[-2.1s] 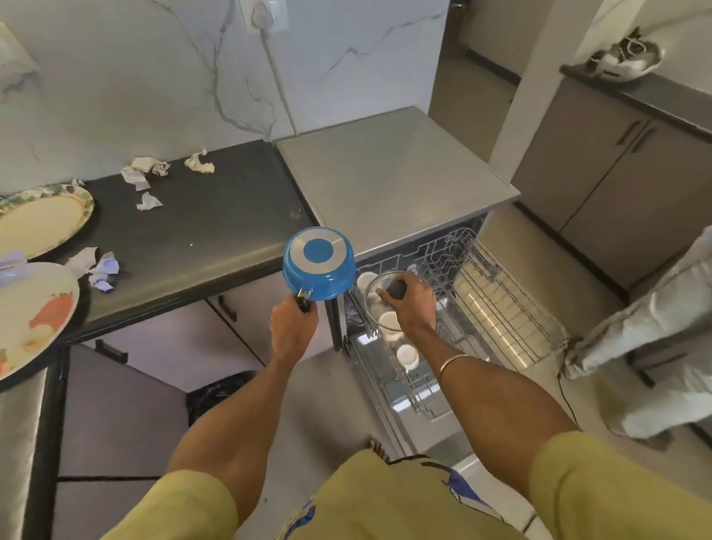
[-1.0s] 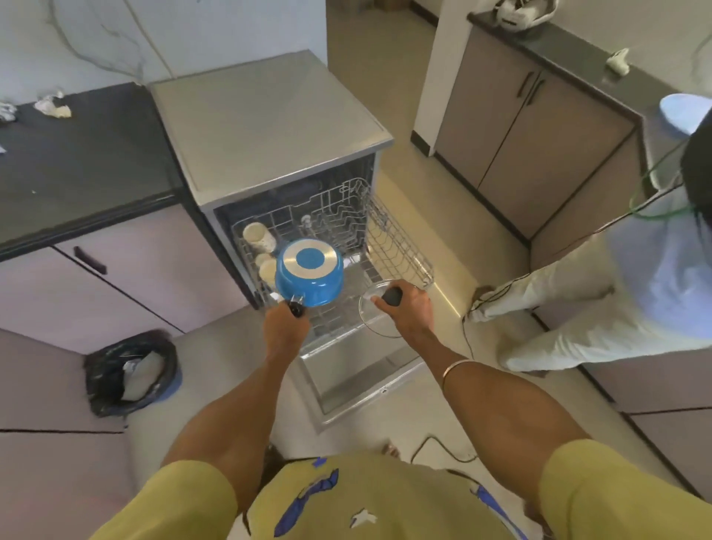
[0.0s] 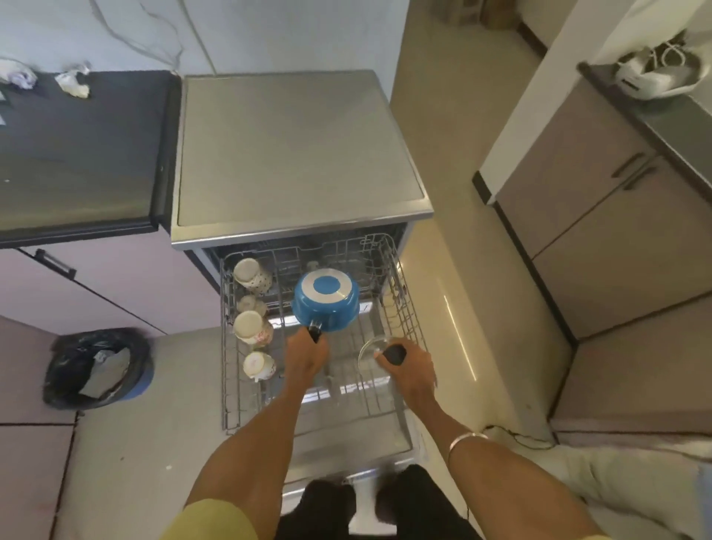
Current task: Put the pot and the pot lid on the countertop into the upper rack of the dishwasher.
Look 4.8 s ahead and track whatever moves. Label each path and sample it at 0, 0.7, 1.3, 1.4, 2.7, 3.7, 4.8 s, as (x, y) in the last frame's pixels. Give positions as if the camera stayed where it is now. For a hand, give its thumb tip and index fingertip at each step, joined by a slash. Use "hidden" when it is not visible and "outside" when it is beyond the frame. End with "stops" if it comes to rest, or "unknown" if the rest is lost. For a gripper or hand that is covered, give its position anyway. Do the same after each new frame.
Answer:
blue pot with black handle: (326, 298) (345, 276) (358, 281) (358, 281) (364, 279) (337, 236) (337, 236)
glass pot lid with black knob: (386, 359) (376, 337) (375, 349) (375, 350) (385, 345) (351, 302) (351, 302)
left hand: (319, 339)/(318, 344) (344, 306)/(341, 298) (350, 309)/(340, 310) (350, 309)/(339, 309) (343, 324)/(337, 314) (291, 375)/(289, 355) (320, 427)/(321, 423)
right hand: (374, 354)/(387, 348) (366, 334)/(373, 325) (361, 347)/(368, 332) (361, 347)/(368, 332) (391, 348)/(393, 327) (362, 363)/(357, 346) (355, 426)/(345, 409)

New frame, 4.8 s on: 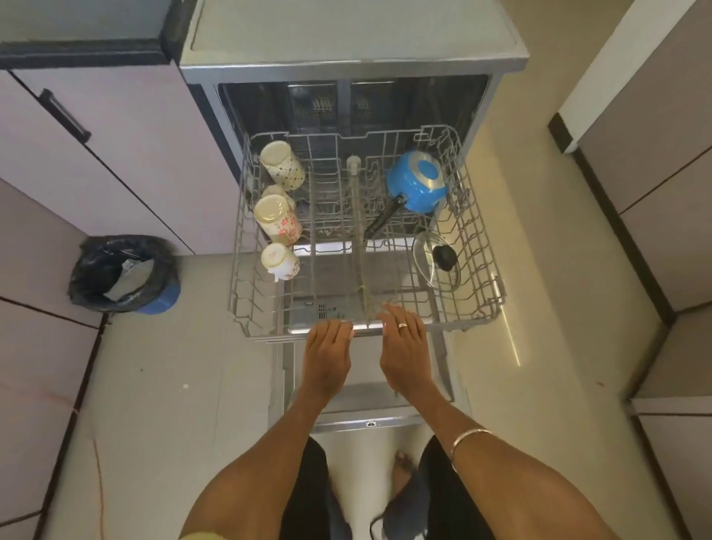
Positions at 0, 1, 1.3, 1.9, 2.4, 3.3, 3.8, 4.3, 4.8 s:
upper wire dishwasher rack: (362, 234) (351, 174) (351, 159) (350, 121) (350, 125) (350, 132) stops
lower wire dishwasher rack: hidden hidden (352, 226) (352, 226) (352, 226) (352, 226) (352, 210) (353, 216) (352, 239)
left hand: (347, 332)/(349, 330) (341, 228)/(341, 216) (349, 201)/(346, 178) (347, 167)/(339, 136) (342, 170)/(340, 132) (334, 217)/(335, 196) (334, 211)/(339, 201) (344, 224)/(342, 225) (346, 253)/(346, 268)
right hand: (392, 339)/(380, 317) (379, 229)/(374, 207) (375, 209)/(384, 186) (370, 175)/(380, 147) (381, 177)/(376, 142) (378, 211)/(371, 195) (369, 213)/(369, 200) (373, 228)/(376, 223) (373, 256)/(377, 251)

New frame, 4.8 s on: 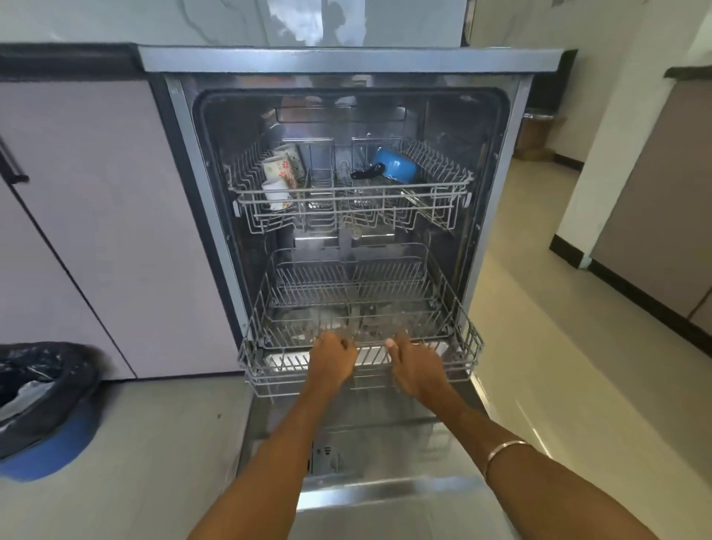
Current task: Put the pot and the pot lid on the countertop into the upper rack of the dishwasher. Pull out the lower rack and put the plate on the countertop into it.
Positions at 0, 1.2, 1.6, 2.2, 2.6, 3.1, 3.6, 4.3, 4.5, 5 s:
lower wire dishwasher rack: (356, 317) (369, 412) (366, 413) (365, 419) stops
left hand: (348, 338)/(347, 361) outside (358, 518)/(361, 532) unknown
right hand: (390, 342)/(395, 340) (441, 512)/outside (467, 483)/(473, 533) (568, 228)/(581, 375) (518, 125)/(599, 301) outside/(63, 160) outside outside outside outside

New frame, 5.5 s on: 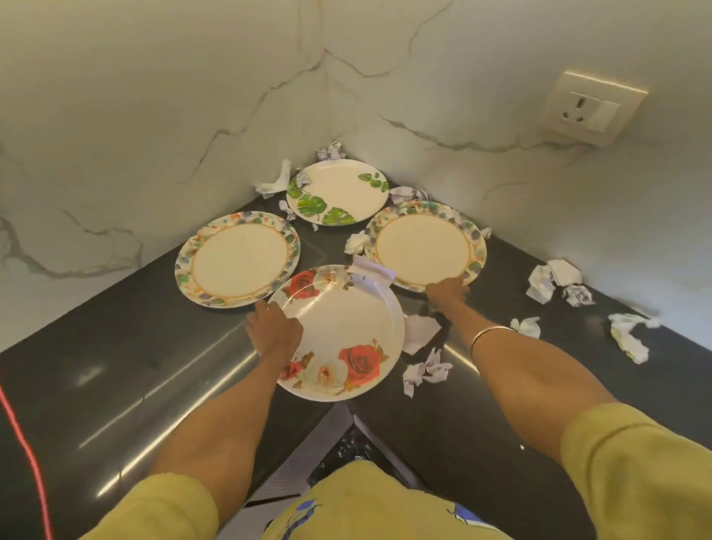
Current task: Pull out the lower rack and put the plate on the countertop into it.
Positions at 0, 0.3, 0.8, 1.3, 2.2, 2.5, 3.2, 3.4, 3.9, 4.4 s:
white plate with red roses: (335, 332) (337, 332) (332, 331) (325, 303) (344, 272) (354, 278) outside outside hidden outside
plate with multicolored patterned rim: (424, 246) (425, 246) (426, 246) (433, 235) (475, 244) (506, 275) outside hidden hidden hidden
left hand: (287, 324)/(278, 312) (281, 327)/(277, 310) (271, 316)/(261, 316) (267, 261)/(264, 261) (293, 234)/(292, 230) (320, 242)/(308, 239) outside outside unknown
right hand: (429, 288)/(463, 280) (433, 282)/(478, 276) (436, 284)/(457, 288) (449, 262)/(456, 252) (506, 267)/(510, 261) (548, 311)/(548, 300) outside unknown

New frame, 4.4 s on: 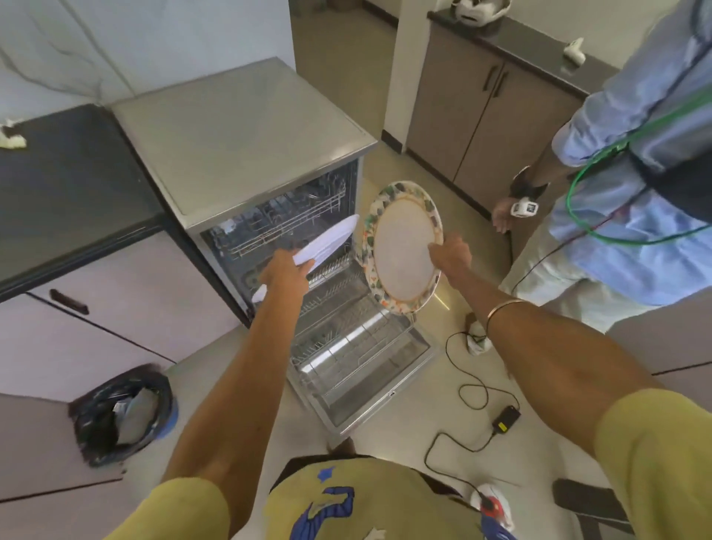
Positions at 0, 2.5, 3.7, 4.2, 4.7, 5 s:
white plate with red roses: (311, 254) (349, 317) (343, 302) (351, 301) (354, 309) (354, 310)
plate with multicolored patterned rim: (402, 247) (381, 297) stops
left hand: (294, 246)/(281, 259) (369, 300)/(363, 297) (377, 286)/(373, 291) (385, 284)/(381, 290) (386, 287)/(382, 294) (388, 290)/(379, 297)
right hand: (435, 248)/(439, 241) (390, 282)/(390, 277) (393, 282)/(392, 280) (392, 284)/(392, 281) stops

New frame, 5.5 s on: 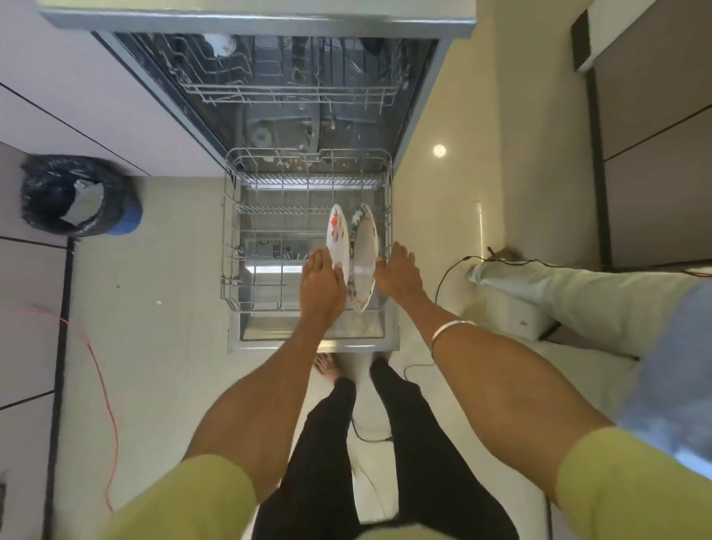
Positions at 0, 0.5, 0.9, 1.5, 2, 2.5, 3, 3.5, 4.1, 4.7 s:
left hand: (336, 264)/(324, 250) (288, 271)/(272, 264) (226, 270)/(215, 263) outside outside outside outside outside outside outside
right hand: (380, 259)/(397, 247) (381, 259)/(390, 230) (315, 255)/(329, 239) (1, 284)/(34, 252) outside outside outside outside outside outside

